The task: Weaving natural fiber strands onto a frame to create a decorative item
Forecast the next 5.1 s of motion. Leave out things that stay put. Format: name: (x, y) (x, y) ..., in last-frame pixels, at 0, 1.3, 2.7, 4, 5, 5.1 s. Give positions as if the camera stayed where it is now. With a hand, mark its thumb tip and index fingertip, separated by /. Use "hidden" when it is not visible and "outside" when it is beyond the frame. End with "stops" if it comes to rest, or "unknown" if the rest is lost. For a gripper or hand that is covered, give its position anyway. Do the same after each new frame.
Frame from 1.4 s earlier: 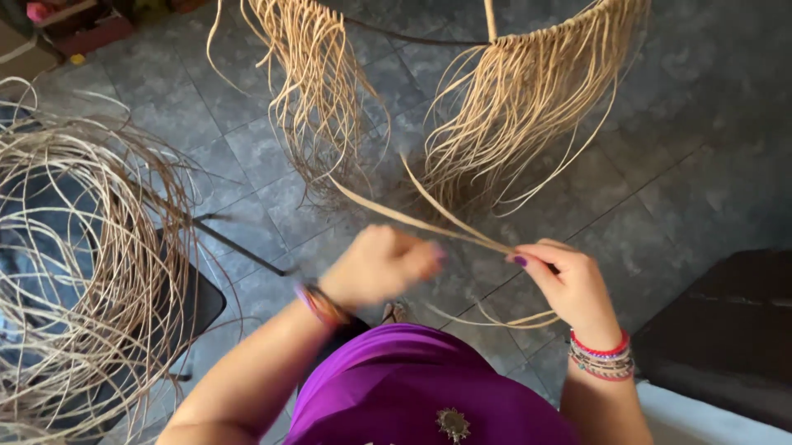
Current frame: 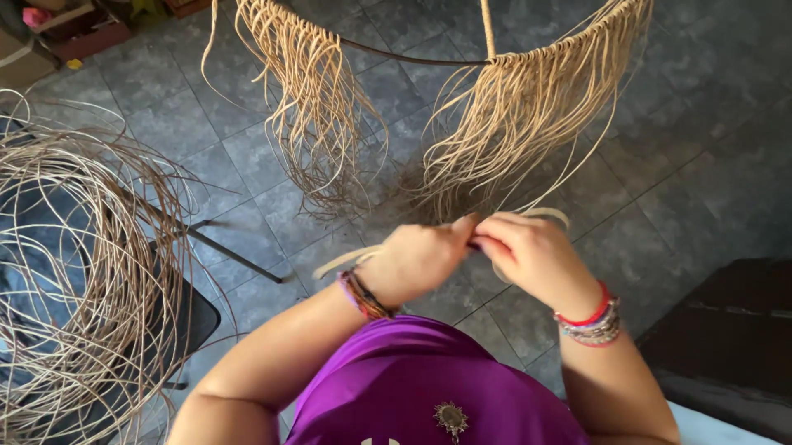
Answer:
tan fiber strand: (474, 232) (377, 167) (423, 99) (408, 79) (401, 94) (398, 94)
left hand: (466, 259)/(472, 229) (278, 135)/(293, 131) (421, 147)/(420, 158) (286, 58)/(279, 66) (270, 52)/(264, 50) (331, 68)/(325, 57)
right hand: (479, 241)/(472, 236) (417, 182)/(404, 188) (429, 103)/(414, 104) (427, 110)/(418, 109) (413, 112)/(398, 109) (409, 109)/(394, 107)

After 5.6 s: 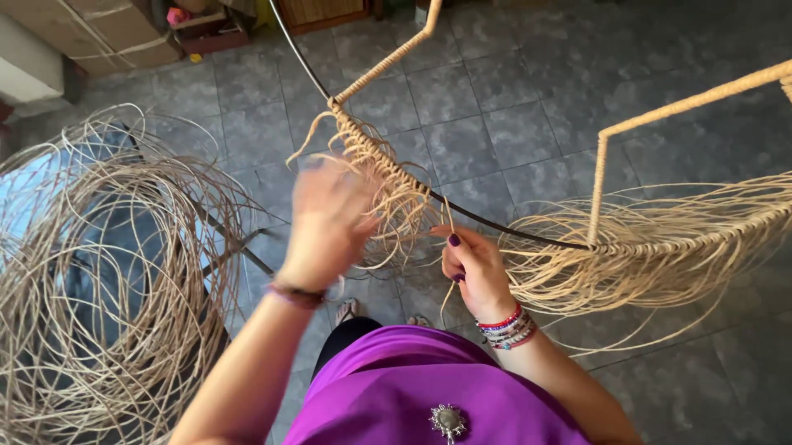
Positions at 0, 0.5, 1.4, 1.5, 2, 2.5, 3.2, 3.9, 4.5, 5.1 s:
tan fiber strand: (447, 216) (428, 215) (429, 202) (431, 203) (424, 232) (419, 254) (404, 246) hidden hidden hidden
tan fiber strand: hidden hidden hidden hidden hidden hidden hidden hidden (92, 270) (32, 328)
metal hoop frame with fiber fringe: (563, 244) (563, 244) (563, 244) (563, 244) (563, 244) (571, 271) (567, 244) (529, 219) stops
left hand: (373, 217)/(375, 178) (421, 224)/(436, 202) (446, 95)/(437, 135) (451, 96)/(444, 136) (406, 253)/(404, 285) (397, 278)/(392, 309) (369, 279)/(399, 255) (103, 373)/(94, 344) (85, 381)/(139, 351) (14, 328)/(27, 322)
right hand: (452, 236)/(434, 228) (447, 230)/(430, 217) (441, 257)/(428, 260) (443, 257)/(432, 257) (409, 280)/(415, 263) (452, 244)/(451, 241) (446, 221)/(453, 210) (183, 331)/(163, 312) (114, 289)/(101, 280) (198, 327)/(191, 321)

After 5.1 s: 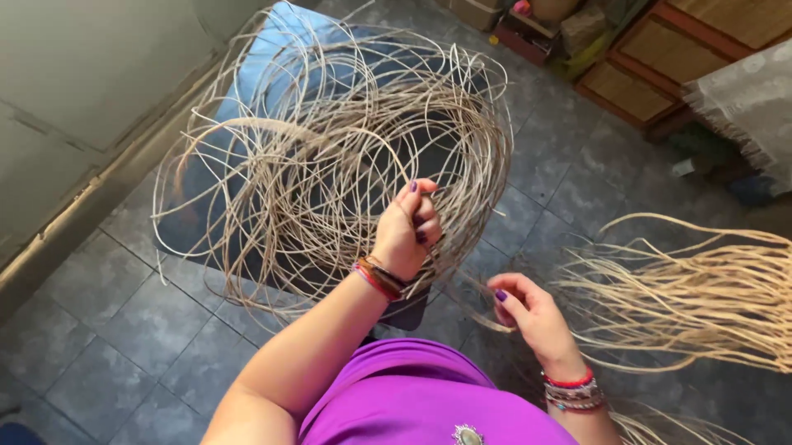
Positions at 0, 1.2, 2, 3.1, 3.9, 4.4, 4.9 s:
tan fiber strand: (415, 192) (530, 280) (623, 410) outside outside outside outside
left hand: (417, 187)/(431, 192) (516, 236)/(536, 241) (653, 394)/(668, 404) (776, 434)/outside outside outside outside
right hand: (498, 296)/(492, 284) (535, 301)/(516, 306) (614, 433)/(591, 427) outside outside outside outside

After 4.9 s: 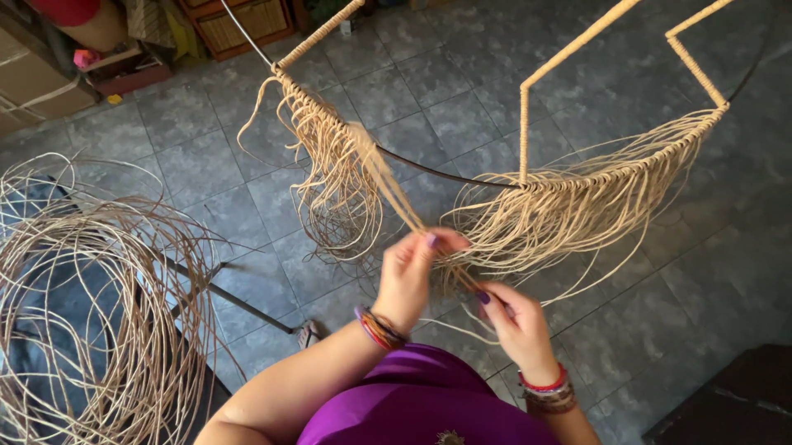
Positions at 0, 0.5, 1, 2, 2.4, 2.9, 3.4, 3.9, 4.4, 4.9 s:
tan fiber strand: (460, 272) (482, 290) (488, 249) (458, 264) (445, 271) (419, 248) (393, 250) (381, 225) (439, 175) (421, 181)
left hand: (431, 235)/(456, 238) (451, 294)/(454, 279) (382, 266)/(388, 246) (388, 277)/(393, 271) (441, 288)/(438, 272) (345, 244)/(354, 236) (309, 216)/(311, 213) (300, 190)/(300, 185) (350, 243)/(356, 208) (416, 198)/(410, 180)
right hand: (485, 298)/(474, 288) (504, 300)/(495, 298) (561, 291)/(549, 282) (505, 271)/(493, 271) (450, 272)/(445, 276) (462, 255)/(459, 270) (444, 271)/(442, 284) (438, 258)/(430, 259) (496, 174)/(480, 169) (432, 176)/(430, 158)

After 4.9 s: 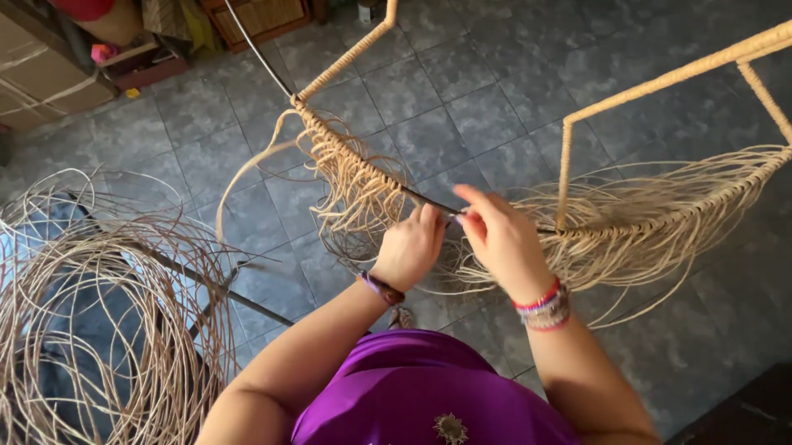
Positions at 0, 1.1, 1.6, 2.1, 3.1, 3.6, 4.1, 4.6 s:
tan fiber strand: (448, 218) (469, 241) (461, 240) (466, 236) (453, 237) (424, 245) (436, 232) (449, 239)
left hand: (442, 230)/(436, 210) (419, 217)/(436, 214) (335, 214)/(324, 221) (346, 180)/(352, 185) (285, 213)/(289, 201) (405, 232)/(433, 225) (425, 129)/(414, 165) (427, 108)/(423, 144)
right hand: (462, 218)/(460, 199) (479, 266)/(470, 266) (474, 259)/(465, 259) (474, 262)/(462, 251) (462, 264)/(447, 252) (443, 253)/(429, 242) (445, 264)/(431, 262) (457, 286)/(441, 286)

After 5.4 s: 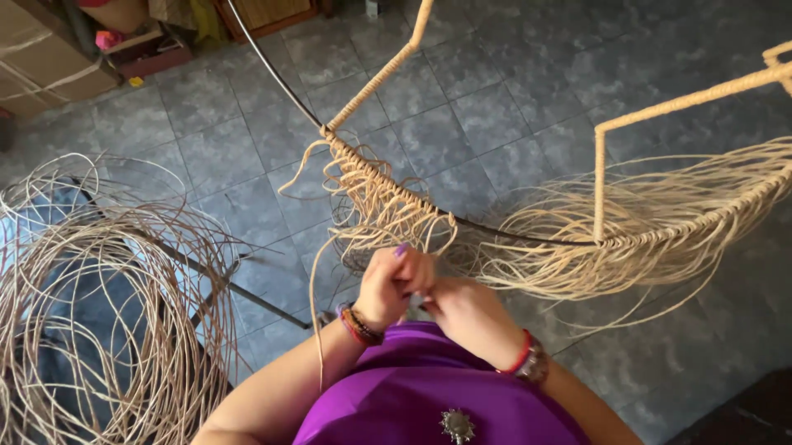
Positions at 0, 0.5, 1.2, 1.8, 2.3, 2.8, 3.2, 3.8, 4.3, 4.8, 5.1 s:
tan fiber strand: (443, 235) (412, 251) (394, 227) hidden hidden hidden hidden hidden hidden hidden hidden
tan fiber strand: hidden hidden hidden hidden hidden outside outside (42, 400) (122, 381) (152, 409) (120, 376)
metal hoop frame with fiber fringe: (572, 244) (546, 261) (538, 242) (301, 186) stops
left hand: (404, 252)/(399, 284) (366, 270)/(360, 301) (366, 273)/(401, 258) (172, 396)/(173, 369) outside outside outside (49, 435)/(90, 432) (204, 406)/(207, 379) (58, 406)/(92, 389) (94, 383)/(145, 373)
right hand: (427, 293)/(434, 269) (443, 232)/(439, 228) (432, 209)/(445, 215) (224, 389)/(198, 372) (121, 434)/(91, 418) (17, 444)/(1, 438) (151, 413)/(138, 413) (165, 416)/(150, 386) outside (227, 415)/(244, 415) (216, 394)/(214, 392)

